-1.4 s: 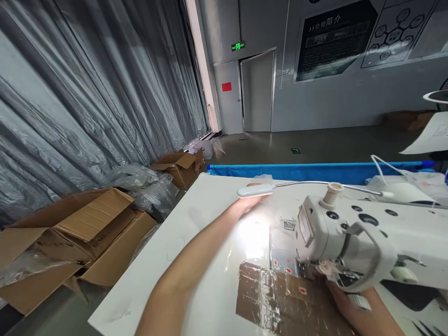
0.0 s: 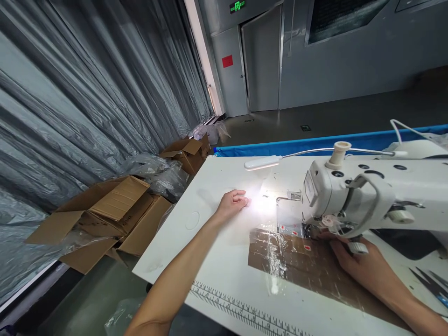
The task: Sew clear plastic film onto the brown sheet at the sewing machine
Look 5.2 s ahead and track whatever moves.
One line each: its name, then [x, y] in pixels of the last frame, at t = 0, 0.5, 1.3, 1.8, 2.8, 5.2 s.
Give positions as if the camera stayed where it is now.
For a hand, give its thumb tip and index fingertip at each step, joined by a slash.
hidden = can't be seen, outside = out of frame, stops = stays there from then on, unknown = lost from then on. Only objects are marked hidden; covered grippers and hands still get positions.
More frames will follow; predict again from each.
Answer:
clear plastic film piece: [251, 198] [250, 199] [286, 250] [287, 256] [286, 271] [280, 236]
blue thread snips: [434, 285] [430, 288] [424, 293] [371, 313] [325, 274] [420, 294]
left hand: [249, 201]/[247, 195] [253, 210]/[251, 193] [289, 251]/[294, 230] [286, 258]/[293, 234] [281, 277]/[292, 235] [283, 230]/[290, 219]
right hand: [330, 240]/[323, 240] [354, 238]/[345, 235] [439, 305]/[447, 315] outside/[365, 300] [329, 268]/[317, 276] [413, 298]/[414, 283]

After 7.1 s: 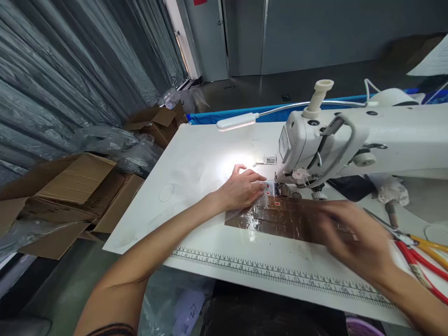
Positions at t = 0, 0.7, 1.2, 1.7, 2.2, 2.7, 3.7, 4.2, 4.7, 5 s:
clear plastic film piece: [260, 195] [267, 192] [266, 193] [263, 194] [264, 187] [246, 163] [234, 225] [256, 225] [257, 214] [250, 209]
left hand: [263, 193]/[265, 192] [273, 190]/[273, 193] [268, 188]/[273, 189] [265, 196]/[270, 200] [260, 189]/[260, 189] [242, 159]/[249, 157] [226, 261]/[246, 249] [247, 203]/[262, 209] [270, 210]/[271, 211] [256, 202]/[263, 195]

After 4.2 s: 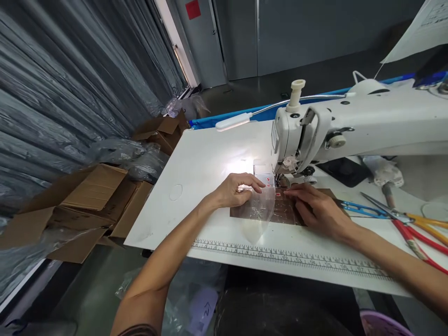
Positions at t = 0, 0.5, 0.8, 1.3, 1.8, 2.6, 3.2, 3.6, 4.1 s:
clear plastic film piece: [257, 213] [258, 205] [252, 201] [252, 202] [259, 200] [261, 198] [265, 230] [264, 231] [256, 220]
left hand: [248, 194]/[262, 198] [270, 200]/[272, 201] [257, 194]/[263, 187] [252, 170]/[262, 185] [270, 202]/[268, 190] [270, 203]/[272, 194] [270, 224]/[267, 231] [269, 221]/[274, 220] [246, 208]/[244, 215]
right hand: [297, 202]/[281, 196] [280, 202]/[269, 193] [273, 195]/[270, 197] [273, 194]/[271, 198] [273, 201]/[270, 199] [276, 196]/[279, 199] [313, 233]/[312, 233] [298, 224]/[300, 232] [309, 218]/[307, 227]

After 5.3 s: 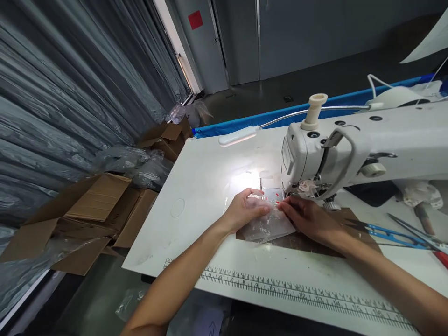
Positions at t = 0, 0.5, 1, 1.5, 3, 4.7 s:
clear plastic film piece: [270, 223] [271, 233] [272, 253] [276, 271] [268, 258] [274, 225]
left hand: [273, 211]/[264, 196] [278, 220]/[277, 219] [279, 236]/[284, 235] [283, 237]/[272, 241] [276, 243]/[278, 218] [277, 214]/[279, 211]
right hand: [278, 206]/[280, 215] [283, 209]/[285, 220] [304, 242]/[308, 251] [290, 315]/[292, 324] [329, 250]/[320, 251] outside

